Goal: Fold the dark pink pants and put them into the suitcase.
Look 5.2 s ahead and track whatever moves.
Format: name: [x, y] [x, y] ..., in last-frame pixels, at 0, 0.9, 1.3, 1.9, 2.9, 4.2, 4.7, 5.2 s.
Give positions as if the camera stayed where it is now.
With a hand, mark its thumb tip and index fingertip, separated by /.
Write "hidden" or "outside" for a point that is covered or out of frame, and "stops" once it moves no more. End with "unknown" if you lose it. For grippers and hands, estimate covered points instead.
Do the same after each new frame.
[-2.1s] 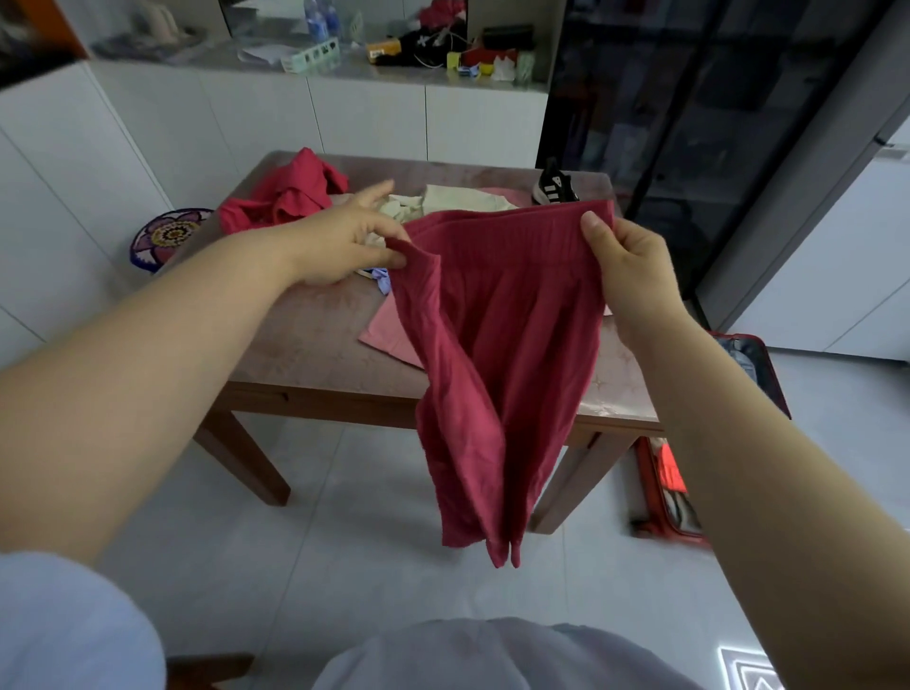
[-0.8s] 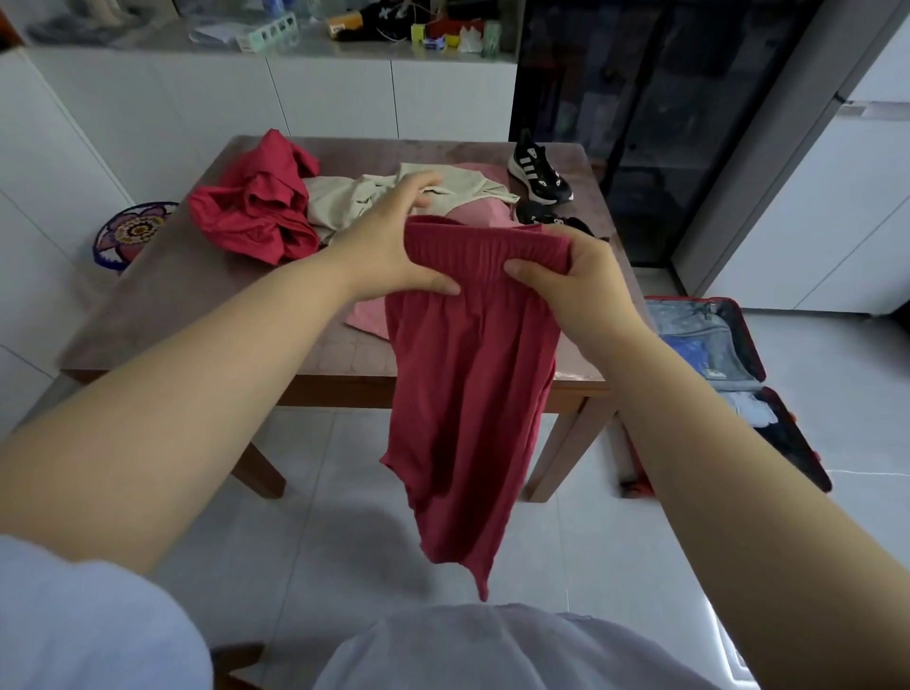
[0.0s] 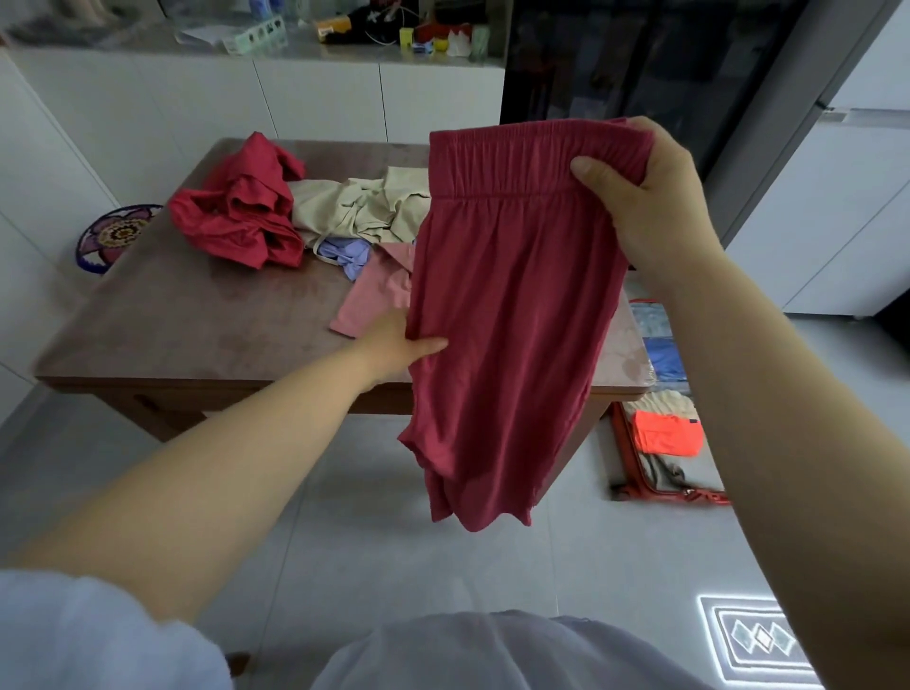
dark pink pants: [512, 313] [459, 250] [433, 282] [433, 243] [434, 316] [434, 301] [431, 312] [432, 311]
left hand: [448, 342]/[439, 317] [383, 188]/[387, 181] [377, 227]/[378, 230] [432, 163]/[426, 140] [415, 259]/[410, 215] [380, 281]/[401, 281] [415, 293]/[421, 271] [412, 266]/[412, 243]
right hand: [575, 154]/[584, 141] [533, 68]/[548, 40] [473, 157]/[486, 150] [466, 146]/[478, 135] [461, 266]/[473, 231] [490, 294]/[478, 276] [445, 315]/[449, 296] [456, 274]/[461, 251]

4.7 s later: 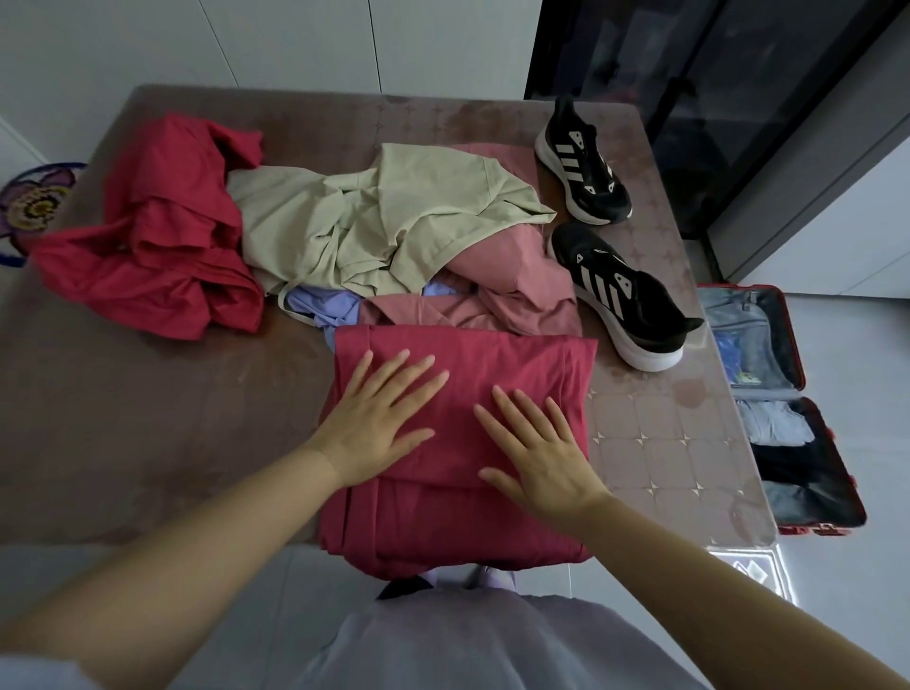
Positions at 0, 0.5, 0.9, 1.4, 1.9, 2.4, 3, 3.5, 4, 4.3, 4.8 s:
dark pink pants: [458, 448] [459, 443] [461, 443] [460, 443] [460, 457] [459, 378] [449, 455] [443, 473] [446, 456] [446, 454] [454, 389]
left hand: [434, 423]/[442, 372] [428, 368]/[426, 316] [416, 376]/[407, 347] [414, 375]/[405, 350] [424, 397]/[413, 357] [409, 223]/[397, 190] [358, 452]/[382, 440] [433, 444]/[438, 386] [398, 368]/[396, 319] [411, 387]/[402, 344] [396, 257]/[384, 236]
right hand: [481, 459]/[483, 407] [498, 387]/[500, 329] [523, 385]/[527, 344] [519, 403]/[517, 359] [514, 403]/[507, 354] [537, 246]/[551, 196] [533, 450]/[516, 437] [458, 467]/[458, 405] [493, 392]/[503, 337] [495, 403]/[489, 339] [531, 273]/[544, 238]

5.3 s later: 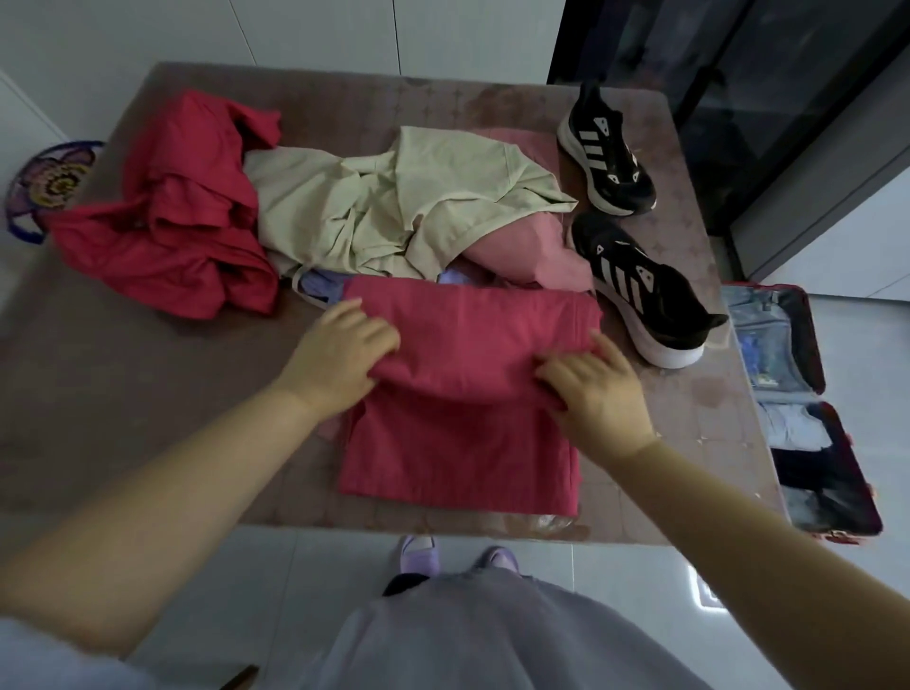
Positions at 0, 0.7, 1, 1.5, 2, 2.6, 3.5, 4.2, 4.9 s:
dark pink pants: [466, 391] [460, 413] [459, 413] [455, 422] [453, 441] [466, 446] [384, 409] [403, 425] [683, 523]
left hand: [363, 382]/[385, 351] [381, 422]/[394, 390] [431, 337]/[436, 289] [423, 367]/[405, 352] [407, 401]/[401, 380] [467, 411]/[471, 382] [368, 391]/[356, 386] [379, 415]/[391, 405] [700, 549]/[657, 499]
right hand: [549, 390]/[544, 377] [520, 449]/[519, 422] [497, 355]/[506, 305] [514, 388]/[516, 330] [529, 418]/[520, 358] [528, 408]/[534, 364] [430, 419]/[470, 422] [431, 409]/[442, 394] [711, 500]/[699, 491]

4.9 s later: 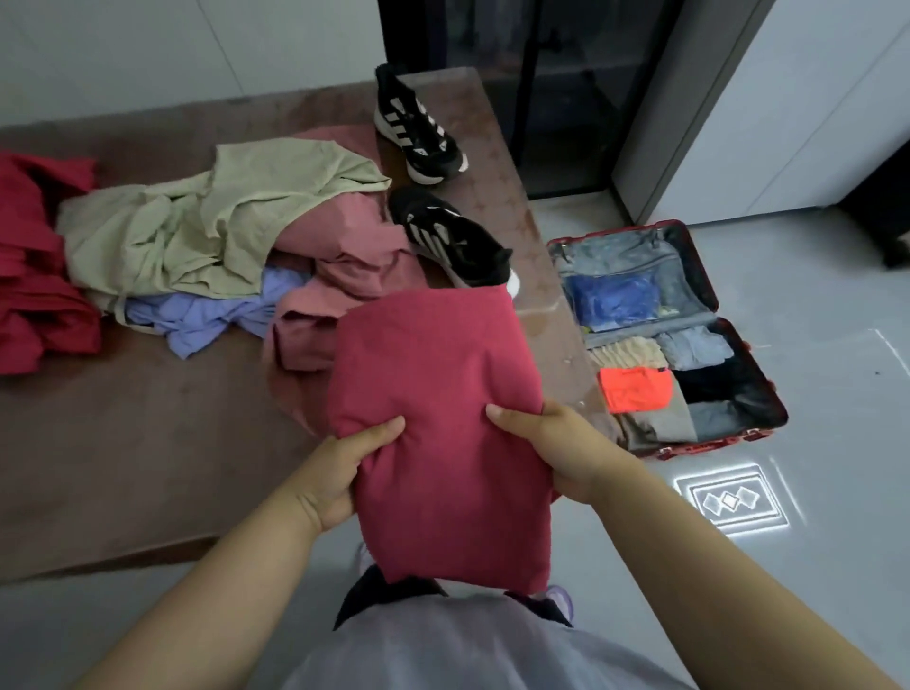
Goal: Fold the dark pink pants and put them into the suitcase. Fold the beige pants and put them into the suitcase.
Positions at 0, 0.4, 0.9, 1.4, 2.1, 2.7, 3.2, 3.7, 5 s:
dark pink pants: [444, 434] [712, 410] [826, 311] [891, 303] [820, 329] [727, 399] stops
left hand: [407, 444]/[423, 420] [672, 397]/[659, 386] [790, 279]/[786, 282] [827, 313]/[808, 252] [777, 323]/[761, 316] [686, 391]/[673, 388] [714, 425]/[712, 397] [708, 428]/[713, 399] [675, 401]/[622, 347]
right hand: [481, 409]/[475, 405] [734, 399]/[716, 383] [847, 314]/[837, 311] outside [831, 328]/[829, 327] [733, 374]/[742, 372] [724, 416]/[730, 386] [731, 418]/[721, 387] [648, 396]/[620, 343]

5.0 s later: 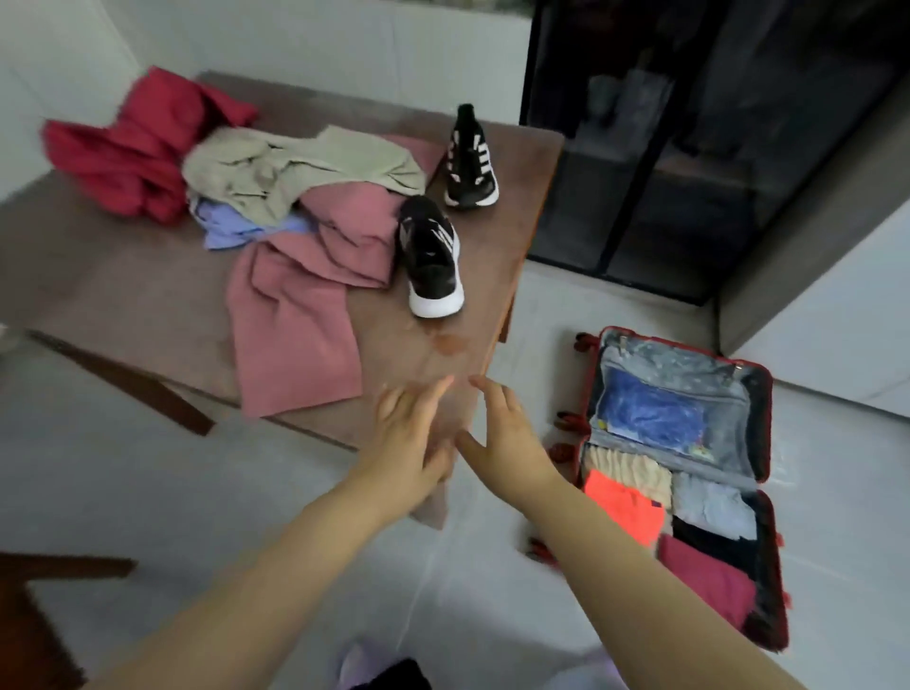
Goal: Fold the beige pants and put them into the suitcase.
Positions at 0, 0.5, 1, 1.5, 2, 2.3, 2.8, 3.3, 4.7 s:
beige pants: [291, 171] [291, 171] [291, 171] [291, 171] [291, 171] [288, 157] [297, 181] [305, 196] [272, 169]
left hand: [450, 433]/[446, 370] [272, 388]/[267, 331] [281, 242]/[275, 194] [308, 197]/[327, 159] [287, 183]/[321, 153] [275, 154]/[296, 139] [257, 176]/[257, 137] [255, 172]/[263, 149] [215, 78]/[234, 56]
right hand: [457, 431]/[467, 377] [302, 396]/[319, 346] [322, 252]/[333, 213] [316, 208]/[336, 179] [318, 195]/[349, 175] [274, 169]/[295, 131] [315, 201]/[317, 175] [247, 181]/[263, 145] [260, 122]/[245, 104]

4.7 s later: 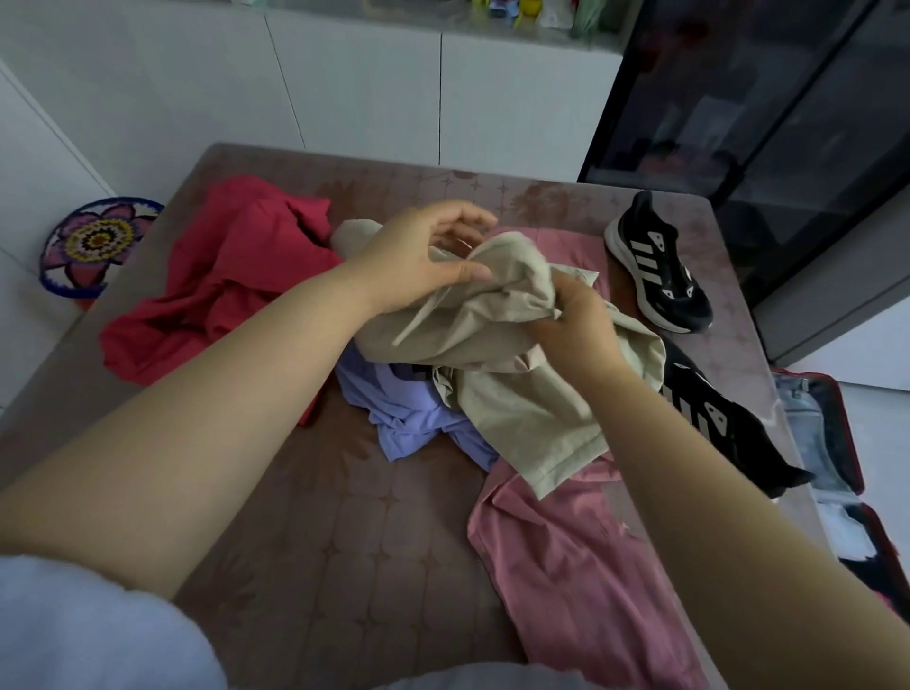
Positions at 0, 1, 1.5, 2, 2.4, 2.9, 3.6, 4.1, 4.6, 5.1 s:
beige pants: [498, 349] [522, 350] [544, 352] [554, 357] [547, 362] [539, 365] [538, 354] [547, 353] stops
left hand: [495, 275]/[496, 225] [487, 306]/[501, 295] [468, 299]/[469, 264] [512, 252]/[508, 245] [494, 308]/[493, 303] [477, 358]/[474, 309] [447, 332]/[447, 301] [459, 336]/[456, 285] [474, 332]/[449, 317] [500, 312]/[485, 292]
right hand: [527, 312]/[509, 292] [491, 340]/[506, 265] [651, 288]/[610, 273] [540, 369]/[536, 340] [544, 312]/[530, 299] [528, 344]/[529, 326] [599, 249]/[588, 259] [680, 248]/[664, 253] [685, 298]/[665, 295] [626, 398]/[633, 339]

